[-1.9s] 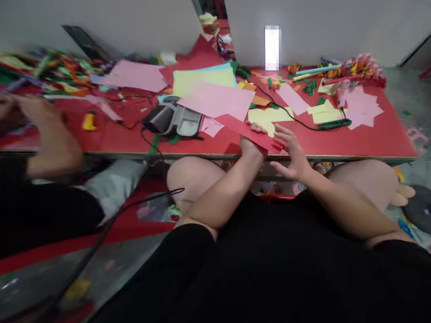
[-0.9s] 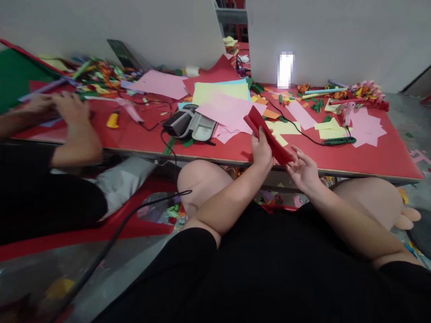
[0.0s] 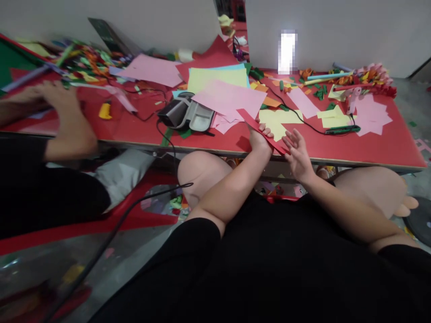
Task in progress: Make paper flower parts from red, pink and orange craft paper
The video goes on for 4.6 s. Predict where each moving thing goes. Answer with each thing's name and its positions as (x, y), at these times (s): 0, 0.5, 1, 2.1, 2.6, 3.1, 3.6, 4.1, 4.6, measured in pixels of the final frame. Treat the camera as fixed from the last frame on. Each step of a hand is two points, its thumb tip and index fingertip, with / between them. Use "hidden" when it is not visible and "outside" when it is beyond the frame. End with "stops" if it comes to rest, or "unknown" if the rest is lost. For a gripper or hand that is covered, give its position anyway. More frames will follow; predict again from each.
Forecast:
red craft paper sheet: (263, 135) (264, 138) (261, 138) (263, 140) (263, 136) (266, 139) (269, 130) (266, 130) (272, 126)
left hand: (250, 114)/(258, 123) (254, 121)/(257, 125) (251, 123)/(255, 126) (252, 127)/(255, 128) (253, 123)/(257, 126) (257, 126)/(258, 128) (255, 117)/(260, 120) (253, 113)/(263, 108) (267, 107)/(274, 115)
right hand: (289, 149)/(292, 131) (293, 151)/(292, 132) (289, 156)/(290, 133) (278, 170)/(280, 138) (310, 140)/(298, 133) (283, 168)/(284, 136) (300, 145)/(294, 138) (301, 146)/(291, 143) (300, 146)/(290, 145)

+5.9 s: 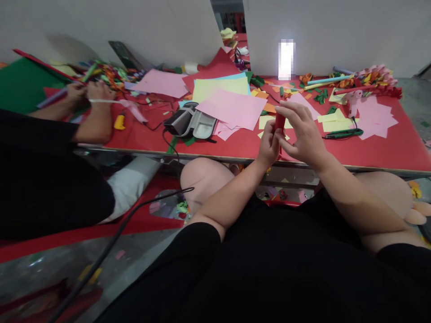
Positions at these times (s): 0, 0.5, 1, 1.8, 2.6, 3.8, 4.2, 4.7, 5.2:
red craft paper sheet: (279, 126) (280, 125) (283, 125) (280, 123) (281, 125) (282, 125) (282, 124) (284, 126) (288, 123)
right hand: (278, 139)/(270, 109) (281, 134)/(274, 111) (282, 133)/(276, 105) (282, 133)/(275, 104) (282, 130)/(272, 113) (286, 129)/(274, 110) (282, 126)/(284, 110) (281, 122)/(286, 114) (286, 119)/(285, 113)

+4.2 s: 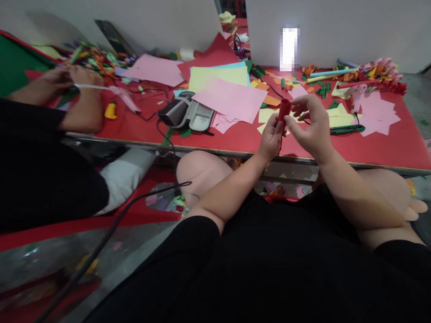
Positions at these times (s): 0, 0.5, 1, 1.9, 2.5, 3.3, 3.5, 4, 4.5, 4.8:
red craft paper sheet: (283, 118) (285, 120) (289, 116) (249, 125) (253, 127) (251, 123) (254, 127) (252, 128) (263, 136) (269, 132)
left hand: (280, 122)/(287, 120) (290, 127)/(288, 120) (284, 123)/(288, 129) (224, 108)/(238, 99) (229, 114)/(243, 107) (228, 110)/(244, 108) (230, 113)/(244, 112) (225, 111)/(244, 115) (242, 121)/(256, 126) (263, 124)/(267, 125)
right hand: (283, 119)/(285, 102) (283, 115)/(288, 106) (288, 112)/(286, 105) (296, 140)/(285, 121) (276, 165)/(278, 126) (307, 128)/(284, 127) (298, 139)/(285, 121) (287, 143)/(286, 126) (308, 140)/(299, 133) (329, 127)/(316, 123)

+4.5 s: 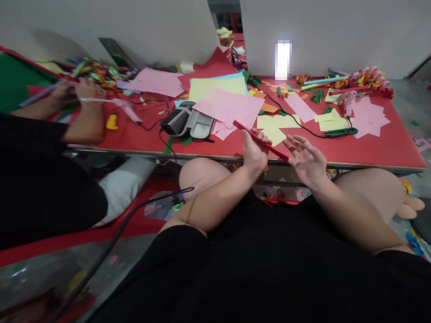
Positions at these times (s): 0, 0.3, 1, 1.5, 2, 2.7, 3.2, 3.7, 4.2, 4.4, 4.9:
red craft paper sheet: (262, 142) (268, 139) (274, 141) (273, 141) (277, 140) (279, 142) (280, 141) (276, 137) (278, 140) (278, 140) (260, 131)
left hand: (241, 129)/(255, 133) (262, 131)/(266, 132) (267, 134)/(267, 136) (272, 131)/(270, 134) (268, 130)/(269, 133) (274, 131)/(272, 134) (283, 138)/(278, 139) (271, 130)/(270, 131) (276, 131)/(276, 134) (277, 131)/(276, 134) (264, 124)/(267, 126)
right hand: (304, 144)/(296, 138) (323, 132)/(311, 129) (298, 165)/(307, 136) (320, 138)/(310, 134) (306, 160)/(308, 138) (330, 133)/(319, 129) (318, 135)/(314, 132) (299, 161)/(305, 138) (322, 132)/(312, 133) (323, 131)/(312, 133) (311, 138)/(310, 138)

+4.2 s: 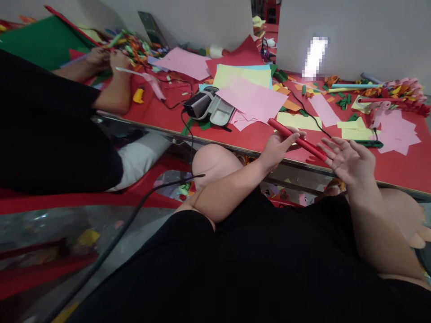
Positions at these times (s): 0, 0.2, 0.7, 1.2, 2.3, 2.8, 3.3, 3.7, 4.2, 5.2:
red craft paper sheet: (298, 140) (298, 141) (285, 128) (306, 165) (306, 160) (283, 123) (280, 122) (285, 122) (285, 123) (298, 148)
left hand: (301, 131)/(298, 134) (302, 131)/(298, 134) (292, 122)/(292, 124) (319, 167)/(314, 173) (320, 167)/(310, 170) (270, 109)/(289, 123) (265, 112)/(284, 123) (280, 119)/(287, 131) (281, 121)/(288, 128) (310, 156)/(299, 149)
right hand: (348, 140)/(336, 139) (350, 140)/(335, 139) (334, 144)/(332, 145) (320, 156)/(320, 143) (314, 162)/(315, 146) (290, 122)/(280, 100) (279, 126)/(275, 102) (285, 129)/(281, 102) (287, 134)/(289, 100) (331, 165)/(339, 125)

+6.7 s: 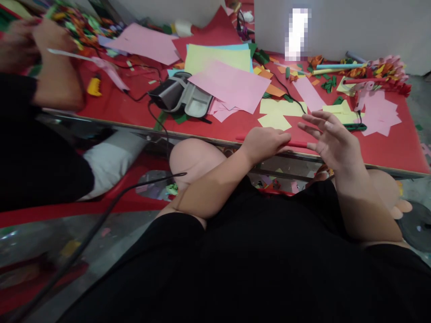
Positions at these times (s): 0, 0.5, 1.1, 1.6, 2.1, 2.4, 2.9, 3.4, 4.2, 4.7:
red craft paper sheet: (277, 142) (280, 144) (279, 140) (284, 146) (281, 145) (280, 145) (282, 149) (279, 142) (282, 143) (253, 127)
left hand: (295, 148)/(282, 144) (294, 150)/(282, 148) (291, 146)/(280, 143) (294, 150)/(280, 154) (296, 149)/(282, 155) (293, 148)/(280, 148) (295, 154)/(281, 160) (292, 147)/(281, 144) (293, 147)/(281, 149) (239, 101)/(246, 114)
right hand: (320, 126)/(309, 115) (306, 145)/(309, 115) (300, 157)/(302, 121) (301, 162)/(311, 109) (297, 176)/(303, 135) (316, 134)/(313, 110) (294, 177)/(295, 135) (311, 142)/(309, 116) (299, 160)/(308, 124) (274, 161)/(275, 142)

